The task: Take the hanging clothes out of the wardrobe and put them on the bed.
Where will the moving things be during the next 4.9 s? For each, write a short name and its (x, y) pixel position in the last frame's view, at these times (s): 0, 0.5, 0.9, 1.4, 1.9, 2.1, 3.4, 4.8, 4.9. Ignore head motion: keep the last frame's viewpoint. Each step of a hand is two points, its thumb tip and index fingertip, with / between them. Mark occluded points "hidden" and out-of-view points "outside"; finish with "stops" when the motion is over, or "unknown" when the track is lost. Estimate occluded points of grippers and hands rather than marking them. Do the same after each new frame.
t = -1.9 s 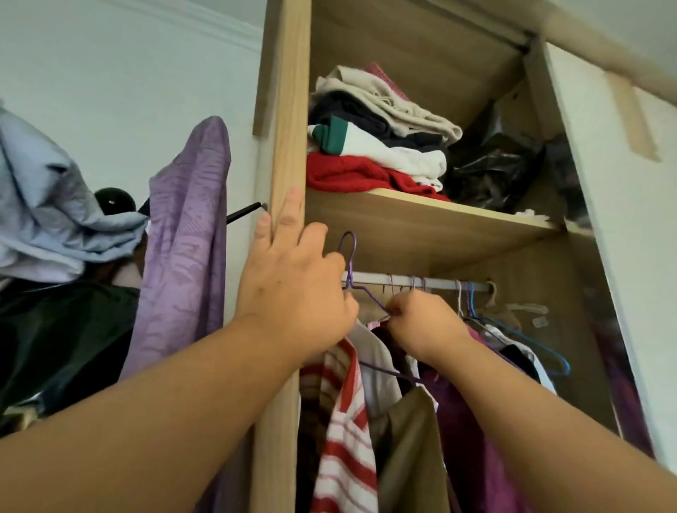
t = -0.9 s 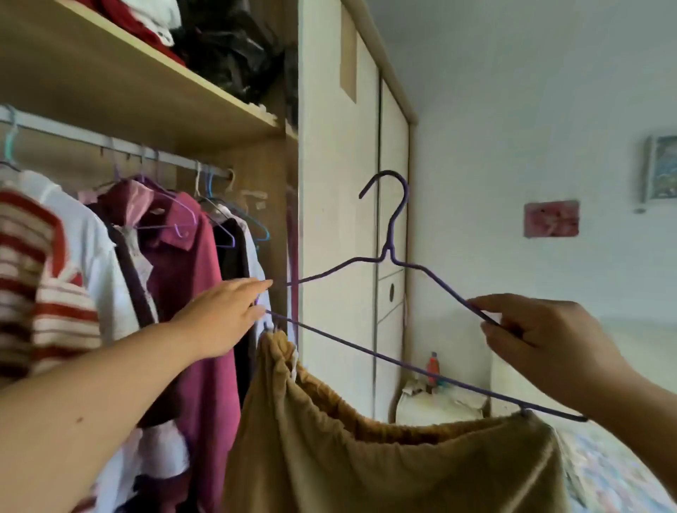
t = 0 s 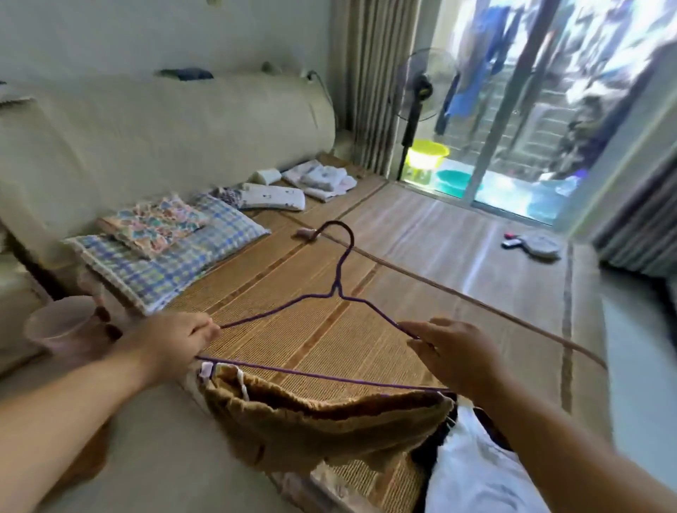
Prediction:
khaki shorts on purple hanger: (323, 432) outside outside (530, 492) (525, 469) (506, 431) stops
left hand: (214, 325)/(204, 345) (430, 401)/(420, 414) (502, 411)/(493, 426) (473, 387)/(472, 394) (494, 407)/(482, 391) (487, 381)/(476, 355) unknown
right hand: (410, 348)/(394, 327) outside outside (597, 451)/(578, 440) (554, 437)/(547, 416) (500, 382)/(486, 354) unknown

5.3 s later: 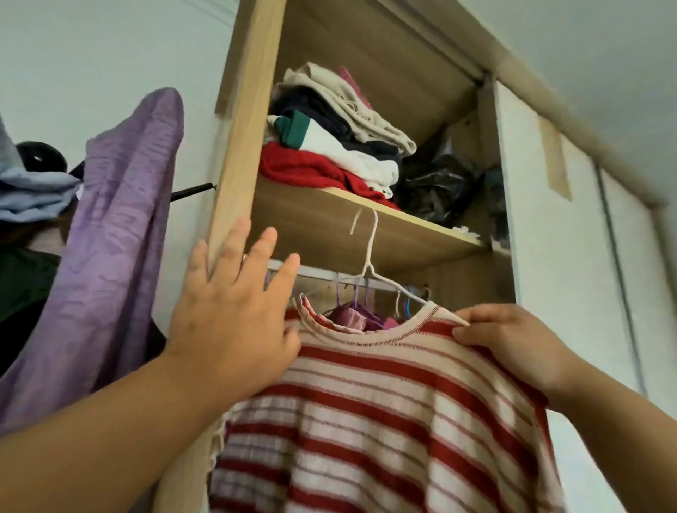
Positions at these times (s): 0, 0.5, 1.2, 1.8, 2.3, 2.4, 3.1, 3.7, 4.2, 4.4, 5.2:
red and cream striped top on hanger: (381, 423) outside hidden hidden hidden hidden hidden hidden hidden hidden hidden
left hand: (293, 331)/(287, 260) (451, 441)/(448, 419) unknown
right hand: (448, 330)/(432, 337) outside unknown

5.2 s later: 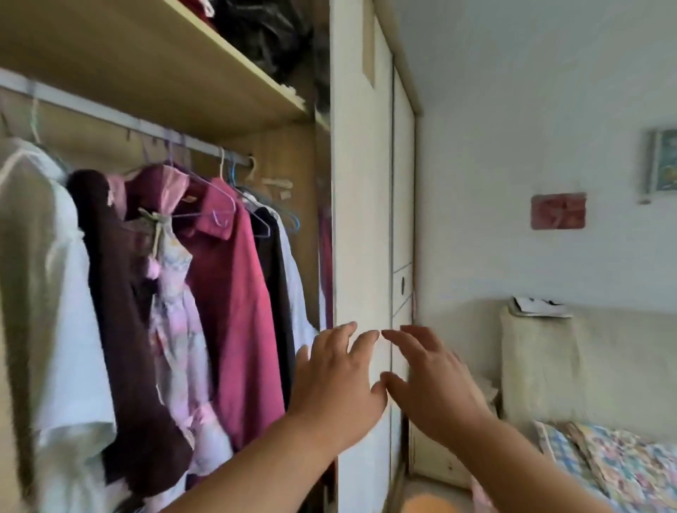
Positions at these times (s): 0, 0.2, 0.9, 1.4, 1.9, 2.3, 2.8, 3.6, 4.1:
magenta collared shirt on hanger: (231, 312) (231, 312) (231, 312) (200, 226) (165, 210) (188, 207) (243, 223) (384, 338) (449, 467)
left hand: (384, 373)/(376, 320) (331, 340)/(323, 294) (106, 118)/(82, 23) (47, 2)/outside outside outside (13, 9)/outside (324, 266)/(311, 244) (396, 373)/(396, 382)
right hand: (380, 370)/(380, 324) (330, 329)/(327, 290) (246, 232)/(241, 202) (190, 168)/(196, 183) (165, 167)/(164, 179) (186, 147)/(190, 155) (241, 146)/(252, 164) (432, 260)/(429, 266) (512, 396)/(505, 397)

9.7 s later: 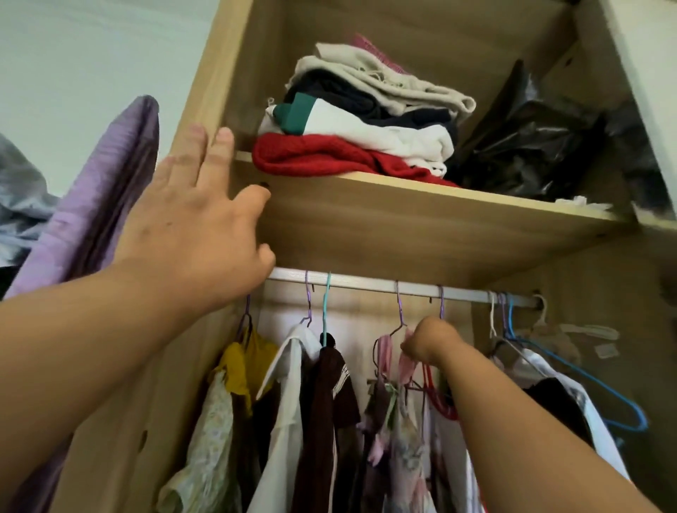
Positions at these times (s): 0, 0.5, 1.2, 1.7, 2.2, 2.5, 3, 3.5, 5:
pink floral dress on hanger: (400, 439) (375, 418) outside hidden hidden hidden hidden hidden hidden
left hand: (261, 244)/(252, 195) (271, 248)/(264, 195) (325, 301)/(322, 248) outside unknown
right hand: (407, 344)/(418, 354) (415, 303)/(415, 316) (509, 386)/(519, 413) unknown

